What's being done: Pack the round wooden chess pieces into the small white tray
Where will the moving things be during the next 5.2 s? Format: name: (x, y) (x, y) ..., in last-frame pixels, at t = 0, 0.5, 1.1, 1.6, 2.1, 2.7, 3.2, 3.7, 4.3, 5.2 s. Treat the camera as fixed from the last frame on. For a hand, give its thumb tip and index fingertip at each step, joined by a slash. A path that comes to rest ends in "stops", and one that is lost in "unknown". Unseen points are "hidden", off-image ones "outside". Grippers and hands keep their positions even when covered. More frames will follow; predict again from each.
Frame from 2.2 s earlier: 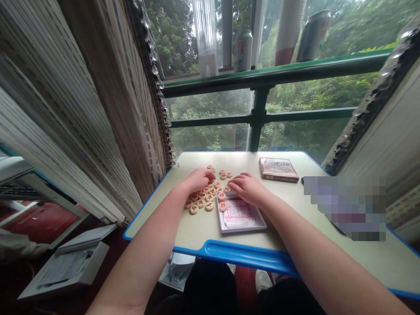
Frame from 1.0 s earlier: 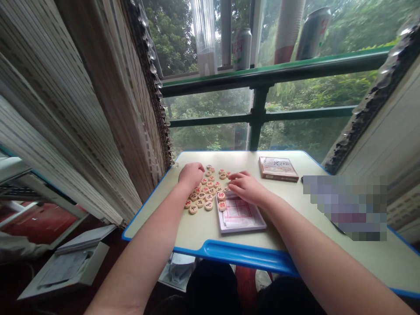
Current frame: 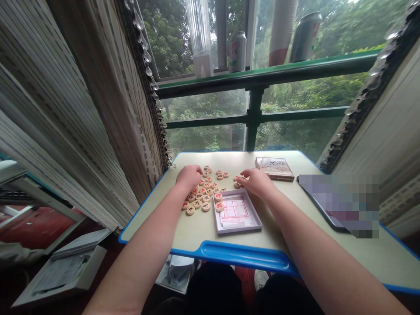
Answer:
round wooden chess piece: (238, 179) (237, 173) (228, 191) (222, 203) (219, 206) stops
round wooden chess piece: hidden hidden hidden hidden hidden hidden hidden (242, 179) (240, 178) (231, 207)
left hand: (197, 174)/(202, 174) (198, 175)/(203, 175) (198, 175)/(204, 175) (200, 176)/(204, 176) (199, 175)/(204, 175) (199, 175)/(204, 176) (202, 172)/(208, 176) (203, 174)/(208, 178) (214, 188)/(201, 187) (213, 192)/(208, 192)
right hand: (238, 177)/(240, 178) (239, 172)/(234, 166) (230, 195)/(223, 190) (225, 207)/(219, 203) (222, 205)/(218, 204) (224, 205)/(220, 205) (237, 177)/(233, 176) (242, 175)/(239, 176) (240, 177)/(239, 175) (234, 211)/(232, 209)

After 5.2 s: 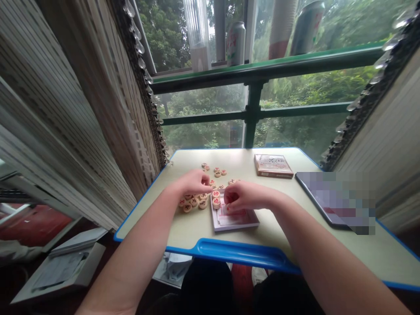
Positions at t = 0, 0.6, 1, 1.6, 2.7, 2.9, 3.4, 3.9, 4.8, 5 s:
round wooden chess piece: (228, 205) (229, 207) (224, 214) (221, 213) (216, 213) stops
left hand: (211, 190)/(205, 190) (209, 189)/(215, 190) (213, 189)/(204, 191) (213, 188)/(202, 189) (211, 186)/(204, 189) (212, 178)/(206, 184) (205, 168)/(204, 171) (207, 173)/(208, 174) (210, 175)/(214, 175) (208, 174)/(211, 175)
right hand: (231, 209)/(229, 207) (231, 209)/(220, 197) (231, 220)/(230, 218) (227, 217)/(229, 213) (226, 193)/(223, 191) (232, 189)/(230, 191) (229, 182)/(230, 185) (228, 169)/(223, 176) (225, 173)/(222, 176) (228, 169)/(225, 178)

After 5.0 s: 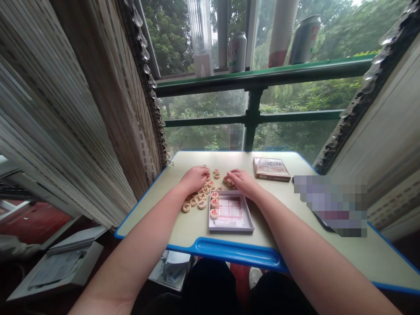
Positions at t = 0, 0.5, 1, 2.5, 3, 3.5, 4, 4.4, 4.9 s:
round wooden chess piece: hidden hidden hidden hidden hidden hidden (207, 175) (205, 169) (205, 163)
left hand: (208, 176)/(211, 176) (203, 175)/(211, 175) (205, 181)/(211, 182) (198, 182)/(205, 176) (203, 187)/(210, 181) (210, 185)/(207, 181) (210, 182)/(208, 178) (207, 174)/(208, 168) (208, 162)/(205, 161)
right hand: (228, 172)/(224, 180) (227, 173)/(224, 181) (228, 173)/(225, 180) (226, 172)/(222, 180) (226, 173)/(222, 180) (226, 173)/(222, 180) (225, 173)/(222, 180) (229, 170)/(225, 170) (226, 173)/(227, 161)

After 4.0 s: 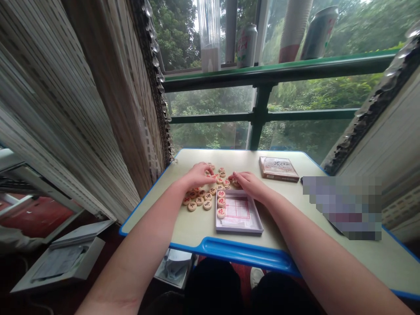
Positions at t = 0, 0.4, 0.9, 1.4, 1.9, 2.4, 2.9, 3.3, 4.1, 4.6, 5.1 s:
round wooden chess piece: (213, 174) (211, 168) (211, 162) (221, 172) (226, 180) (222, 212) (222, 214) (224, 218) (223, 215) (221, 212) (221, 212)
left hand: (216, 181)/(213, 177) (213, 173)/(214, 167) (215, 161)/(211, 160) (227, 176)/(221, 171) (225, 174)/(223, 166) (209, 157)/(207, 161) (214, 166)/(211, 170) (215, 168)/(211, 171) (215, 170)/(210, 174) stops
right hand: (232, 172)/(227, 179) (235, 170)/(231, 169) (233, 172)/(234, 161) (234, 165)/(230, 173) (228, 178)/(229, 184) (227, 208)/(232, 212) (227, 212)/(233, 218) (225, 223)/(233, 224) (223, 219)/(233, 221) (222, 209)/(235, 215) (228, 219)/(222, 211)

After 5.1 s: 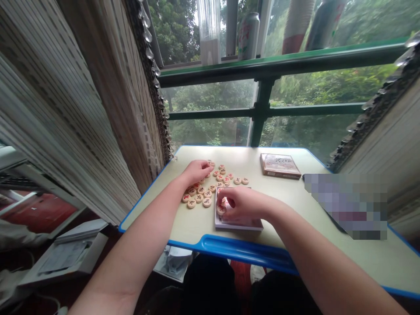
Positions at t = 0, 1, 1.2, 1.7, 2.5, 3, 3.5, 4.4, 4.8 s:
round wooden chess piece: hidden hidden hidden hidden (238, 179) (240, 179) (244, 177) (237, 211) (235, 216)
left hand: (214, 168)/(211, 172) (217, 166)/(213, 169) (216, 166)/(213, 170) (216, 165)/(212, 171) (219, 168)/(218, 174) (226, 177)/(226, 169) (226, 175)/(222, 159) (226, 178)/(224, 163) (222, 176)/(225, 173)
right hand: (227, 216)/(222, 208) (228, 200)/(231, 197) (230, 197)/(231, 198) (230, 176)/(229, 178) (239, 177)/(235, 176) (239, 178)/(240, 177) (240, 173)/(242, 170) (242, 208)/(240, 205) (244, 213)/(240, 210)

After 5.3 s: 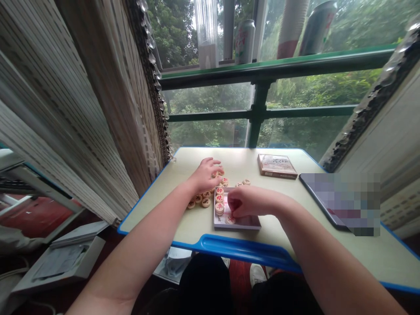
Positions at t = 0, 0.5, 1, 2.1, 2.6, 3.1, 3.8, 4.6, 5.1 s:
round wooden chess piece: (230, 216) (229, 218) (226, 219) (220, 218) stops
left hand: (221, 179)/(223, 174) (221, 177)/(221, 170) (221, 177)/(220, 171) (220, 177)/(219, 171) (220, 176)/(220, 171) (212, 175)/(221, 176) (219, 175)/(222, 176) (183, 138)/(210, 159) (193, 144)/(208, 161)
right hand: (238, 214)/(236, 211) (237, 219)/(234, 213) (233, 218)/(235, 212) (229, 217)/(233, 212) (228, 216)/(233, 212) (233, 179)/(232, 178) (234, 169)/(233, 179) (222, 180)/(219, 183) (233, 171)/(235, 182)

